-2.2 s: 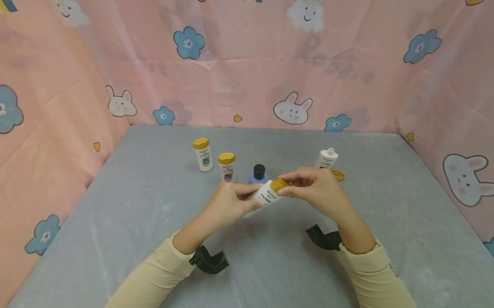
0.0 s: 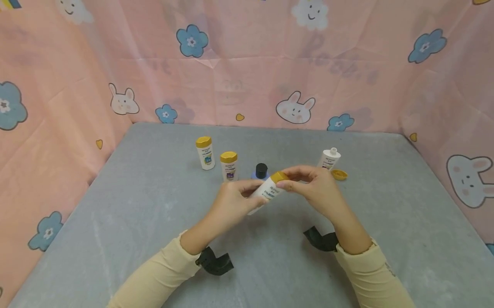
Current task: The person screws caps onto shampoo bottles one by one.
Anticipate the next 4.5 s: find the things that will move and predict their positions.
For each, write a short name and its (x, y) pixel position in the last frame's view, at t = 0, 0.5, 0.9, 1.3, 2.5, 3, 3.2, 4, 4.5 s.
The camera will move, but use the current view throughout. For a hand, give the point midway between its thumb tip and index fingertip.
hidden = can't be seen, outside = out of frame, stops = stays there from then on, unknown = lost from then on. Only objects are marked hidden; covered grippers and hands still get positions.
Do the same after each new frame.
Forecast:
white shampoo bottle with teal label: (264, 193) (264, 189) (268, 189) (277, 186) (294, 174) stops
yellow bottle cap: (279, 180) (277, 171) (278, 171) (286, 167) (302, 159) (300, 162) stops
left hand: (275, 193) (273, 186) (276, 187) (279, 190) (280, 192) (280, 193) (280, 194) (287, 191) (325, 183)
right hand: (285, 179) (279, 178) (281, 178) (290, 174) (305, 164) (303, 166) (302, 167) (310, 162) (336, 147)

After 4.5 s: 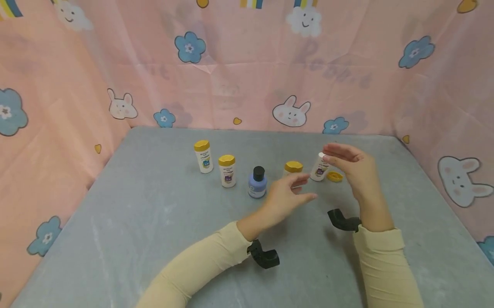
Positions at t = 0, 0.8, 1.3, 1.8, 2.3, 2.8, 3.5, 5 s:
white shampoo bottle with purple label: (320, 168) (320, 168) (320, 168) (321, 166) (323, 165) (337, 173) (317, 201) (265, 191)
yellow bottle cap: (334, 177) (334, 177) (334, 177) (334, 177) (333, 176) (336, 172) (341, 164) (282, 177)
left hand: (320, 184) (332, 173) (331, 165) (329, 161) (332, 163) (345, 175) (310, 196) (268, 196)
right hand: (331, 149) (349, 155) (348, 164) (340, 170) (339, 172) unknown

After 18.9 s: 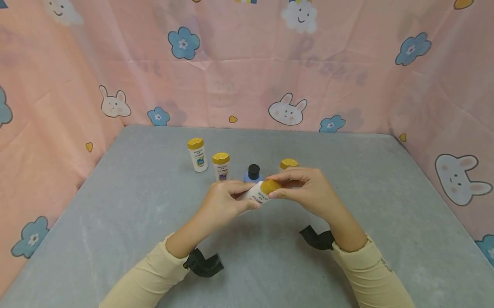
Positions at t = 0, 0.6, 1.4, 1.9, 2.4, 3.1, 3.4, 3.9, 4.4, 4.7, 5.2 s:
white shampoo bottle with purple label: (254, 197) (256, 197) (256, 199) (256, 198) (256, 197) (258, 194) (254, 191) (255, 192) (257, 192) (265, 188) (290, 178)
yellow bottle cap: (270, 187) (273, 186) (272, 187) (270, 186) (270, 184) (269, 179) (268, 177) (267, 175) (269, 175) (276, 172) (303, 158)
right hand: (275, 188) (278, 187) (279, 188) (276, 187) (276, 186) (276, 181) (271, 180) (272, 180) (273, 179) (280, 175) (305, 162)

